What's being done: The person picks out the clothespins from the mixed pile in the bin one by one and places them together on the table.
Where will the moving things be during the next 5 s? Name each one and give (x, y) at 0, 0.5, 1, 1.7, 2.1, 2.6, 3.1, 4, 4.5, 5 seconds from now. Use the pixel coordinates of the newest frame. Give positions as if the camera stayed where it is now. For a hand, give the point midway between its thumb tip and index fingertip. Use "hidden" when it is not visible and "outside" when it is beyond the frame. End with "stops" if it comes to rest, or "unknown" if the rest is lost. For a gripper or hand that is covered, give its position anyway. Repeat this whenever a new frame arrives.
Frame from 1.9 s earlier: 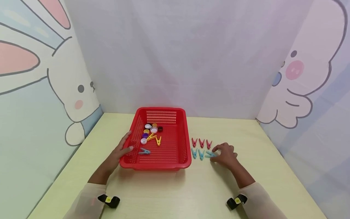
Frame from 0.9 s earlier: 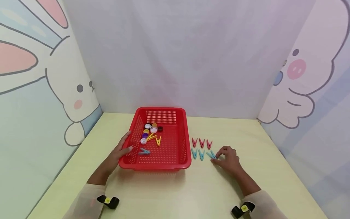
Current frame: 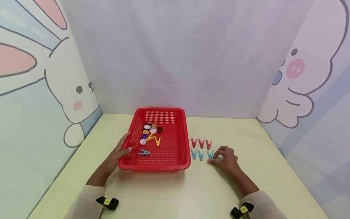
right hand: (213, 162) (212, 162) (213, 162) (208, 146) (194, 135) (177, 127) (157, 128) (139, 134) (139, 149) (140, 156)

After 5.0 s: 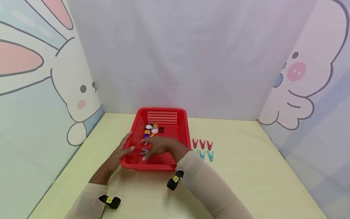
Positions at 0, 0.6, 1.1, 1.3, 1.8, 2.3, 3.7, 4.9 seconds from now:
light blue clothespin: (144, 152) (144, 152) (146, 152) (146, 152) (148, 147) (149, 141) (143, 146) (157, 153)
right hand: (141, 155) (144, 153) (144, 155) (144, 156) (147, 152) (151, 148) (147, 152) (156, 158)

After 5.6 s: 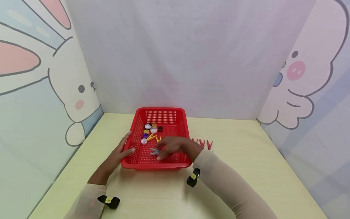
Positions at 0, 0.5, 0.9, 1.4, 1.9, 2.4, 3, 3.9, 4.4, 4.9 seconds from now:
light blue clothespin: (156, 152) (154, 145) (156, 138) (163, 128) (174, 119) (159, 159) stops
right hand: (156, 156) (156, 150) (160, 140) (167, 131) (176, 120) (176, 122) (157, 150) (156, 163) stops

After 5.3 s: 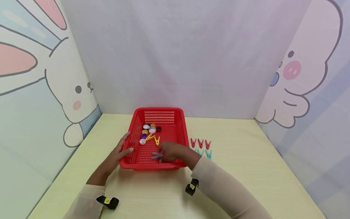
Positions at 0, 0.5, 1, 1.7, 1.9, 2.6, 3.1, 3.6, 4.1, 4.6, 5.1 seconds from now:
light blue clothespin: (157, 156) (156, 156) (156, 151) (158, 143) (160, 142) (181, 140) (192, 147) (197, 152) (196, 157) (196, 159) (196, 161)
right hand: (159, 161) (161, 165) (158, 161) (159, 148) (162, 146) (178, 145) (192, 151) (200, 160) (196, 168) stops

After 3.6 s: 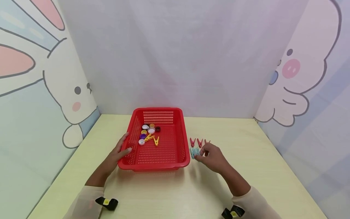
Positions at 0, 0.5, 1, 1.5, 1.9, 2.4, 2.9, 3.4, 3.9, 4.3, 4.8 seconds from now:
light blue clothespin: (196, 151) (195, 157) (195, 159) (195, 161) (195, 162) stops
right hand: (199, 160) (195, 168) (194, 169) (195, 170) (196, 171) (198, 173) (196, 168) (197, 171) stops

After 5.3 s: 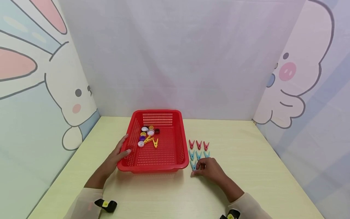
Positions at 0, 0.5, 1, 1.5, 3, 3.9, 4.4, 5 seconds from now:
right hand: (195, 175) (195, 170) (192, 151) (169, 135) (155, 144) (155, 149) (156, 151) (157, 152)

